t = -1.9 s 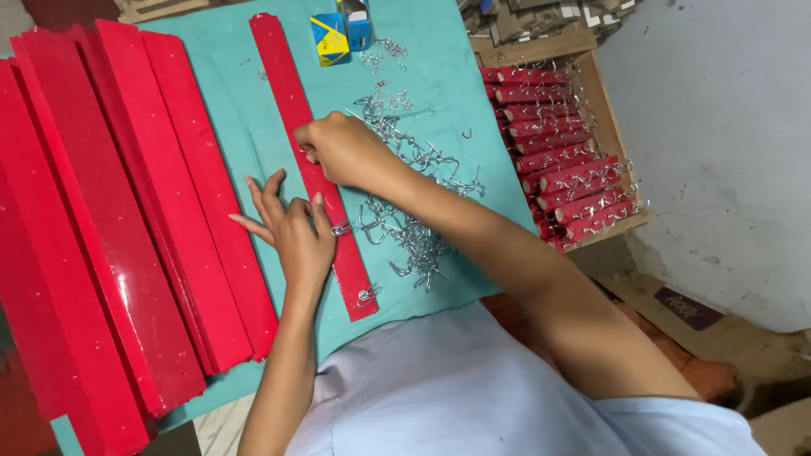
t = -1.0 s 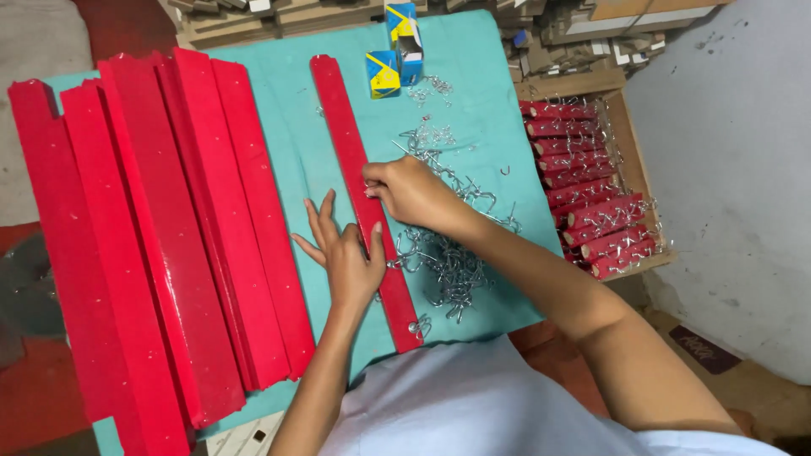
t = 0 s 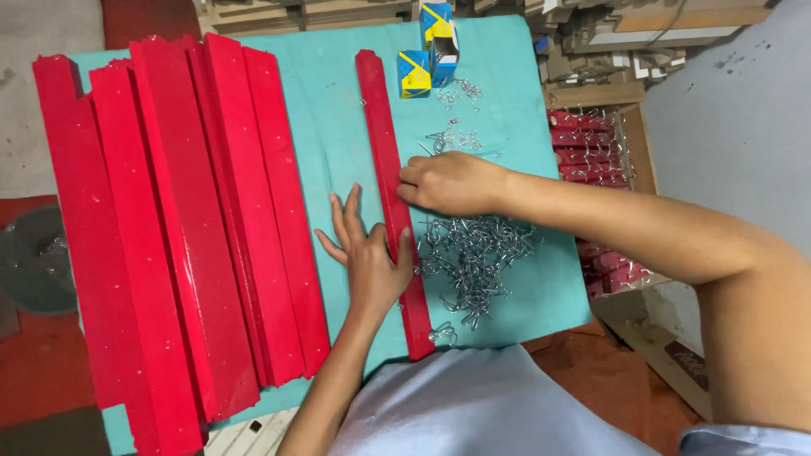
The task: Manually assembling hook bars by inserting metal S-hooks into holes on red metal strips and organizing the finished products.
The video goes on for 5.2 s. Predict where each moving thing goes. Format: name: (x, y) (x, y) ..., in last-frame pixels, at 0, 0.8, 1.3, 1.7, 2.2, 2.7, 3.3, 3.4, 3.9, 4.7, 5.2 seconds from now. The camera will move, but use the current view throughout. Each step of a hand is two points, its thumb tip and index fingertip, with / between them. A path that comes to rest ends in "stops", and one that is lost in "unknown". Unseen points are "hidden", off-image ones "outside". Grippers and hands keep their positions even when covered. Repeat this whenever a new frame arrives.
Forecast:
right hand: (417, 187)/(413, 188) (410, 198)/(416, 213) (422, 198)/(424, 199) (410, 198)/(418, 217) (439, 190)/(430, 195) (414, 189)/(425, 205) (419, 199)/(431, 192) (417, 198)/(431, 189) (417, 211)/(439, 213) (411, 200)/(431, 212) (435, 199)/(429, 196)

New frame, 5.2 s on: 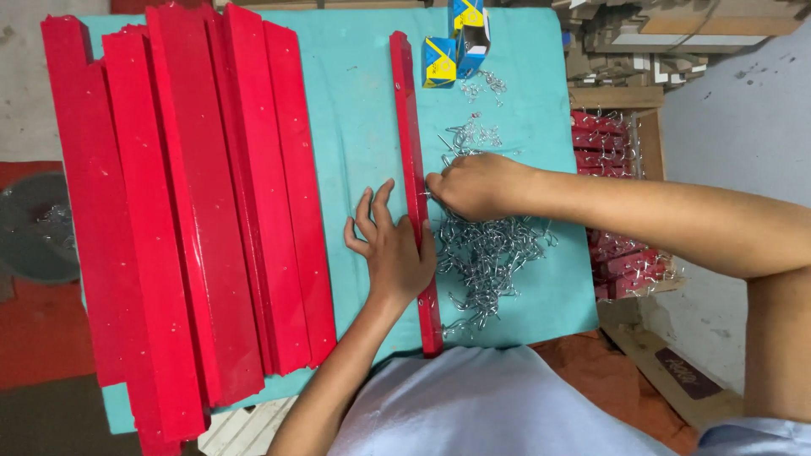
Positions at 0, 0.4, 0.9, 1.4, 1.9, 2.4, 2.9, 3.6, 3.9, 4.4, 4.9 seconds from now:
metal hook: hidden hidden hidden hidden (546, 237) (575, 206) (520, 179) (436, 126) (430, 123) (430, 125) (412, 117)
right hand: (454, 191)/(447, 189) (432, 203)/(446, 192) (439, 197)/(434, 186) (443, 197)/(444, 183) (549, 248)/(551, 230) (583, 213)/(586, 202) (529, 178)/(527, 160) (439, 121)/(439, 123) (437, 121)/(436, 123) (441, 125)/(439, 127) (428, 114)/(428, 125)

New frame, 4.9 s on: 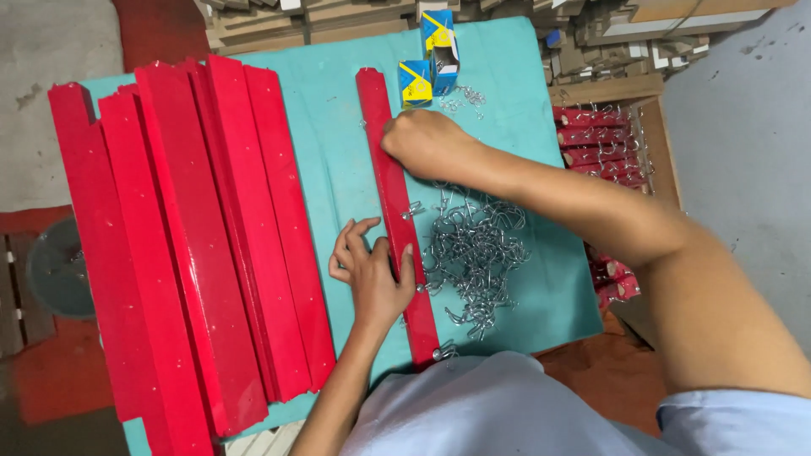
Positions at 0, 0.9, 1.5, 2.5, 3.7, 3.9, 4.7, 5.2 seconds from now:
red strip: (398, 218) (403, 215) (402, 219) (399, 224) (398, 223) (397, 219) (403, 213) (629, 174)
metal hook: (413, 210) (413, 210) (413, 210) (413, 210) (413, 210) (413, 210) (413, 210) (590, 161)
metal hook: (387, 143) (396, 142) (396, 142) (396, 142) (396, 142) (396, 142) (396, 142) (655, 44)
metal hook: hidden (513, 222) (510, 220) (387, 82) (372, 79) (376, 87) (385, 65) hidden
left hand: (407, 249)/(394, 262) (408, 249)/(390, 263) (408, 249)/(389, 263) (405, 249)/(393, 257) (407, 249)/(394, 259) (406, 249)/(393, 259) (407, 246)/(398, 254) (606, 216)/(574, 224)
right hand: (403, 138)/(404, 149) (514, 232)/(522, 224) (526, 227)/(517, 224) (391, 66)/(395, 69) (389, 84)/(380, 86) (370, 81)/(378, 86) (387, 75)/(388, 44) (562, 251)/(602, 178)

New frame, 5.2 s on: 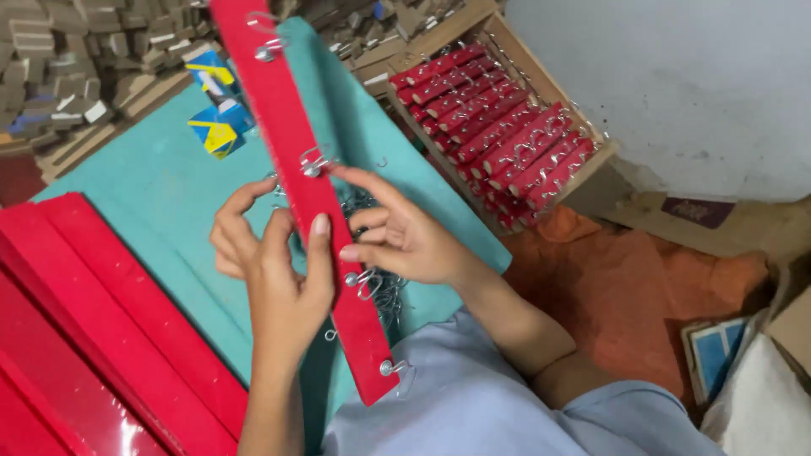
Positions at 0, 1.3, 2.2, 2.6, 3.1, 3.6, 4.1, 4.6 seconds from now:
red strip: (304, 177) (487, 125) (507, 111) hidden hidden hidden hidden hidden
red strip: (108, 332) (108, 332) (108, 332) (108, 332) (108, 332) (105, 387) (139, 378) (175, 341)
left hand: (322, 220)/(310, 241) (456, 159)/(449, 145) (453, 158)/(452, 146) (297, 229)/(287, 202) (155, 400)/(92, 389) (162, 432)/(94, 412) (221, 398)/(137, 404) (256, 382)/(184, 357)
right hand: (346, 256)/(341, 168) (471, 137)/(485, 131) (467, 160)/(467, 134) (361, 252)/(337, 241) (263, 369)/(246, 366) (264, 407)/(251, 410) (272, 407)/(261, 410) (273, 391)/(265, 397)

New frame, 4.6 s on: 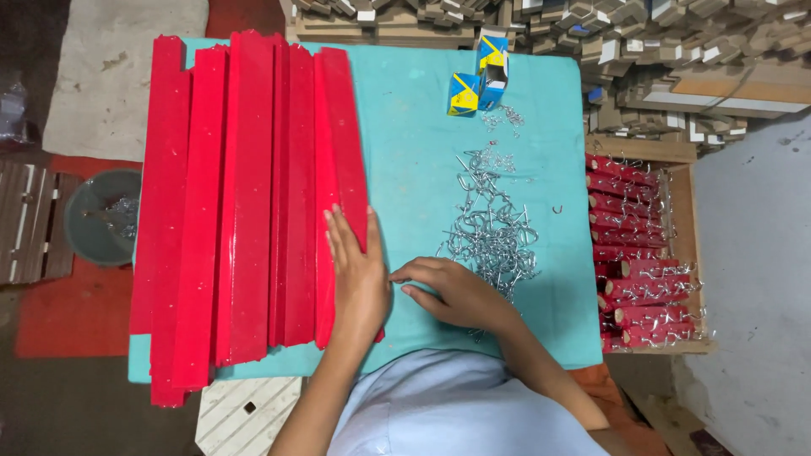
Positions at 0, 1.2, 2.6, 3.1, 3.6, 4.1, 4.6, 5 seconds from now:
red strip: (350, 196) (405, 193) (413, 202) (412, 204) (437, 207) stops
small metal screw eye: hidden hidden (490, 125) (488, 124) (452, 100) (432, 93) stops
left hand: (377, 271)/(368, 210) (412, 250)/(396, 208) (433, 270)/(407, 218) (425, 158)/(399, 122) (441, 147)/(425, 99) (437, 153)/(424, 101) stops
right hand: (404, 287)/(391, 286) (429, 242)/(402, 207) (493, 131)/(487, 120) (491, 126)/(495, 125) (456, 101)/(452, 94) (435, 88)/(433, 90) stops

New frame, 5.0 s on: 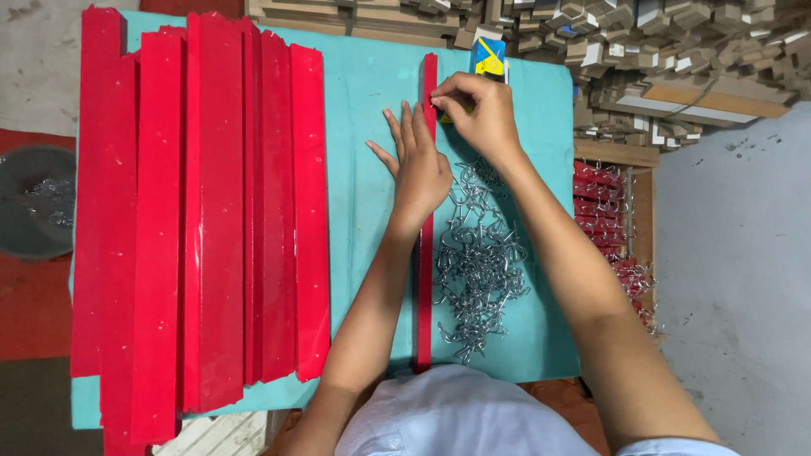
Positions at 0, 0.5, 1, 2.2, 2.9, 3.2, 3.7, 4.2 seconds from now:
right hand: (432, 97)/(433, 99) (437, 101)/(433, 101) (437, 99)/(436, 102) (441, 101)/(436, 102) (450, 117)/(430, 87) (450, 111)/(444, 104) (436, 98)/(432, 103) (457, 97)/(440, 96)

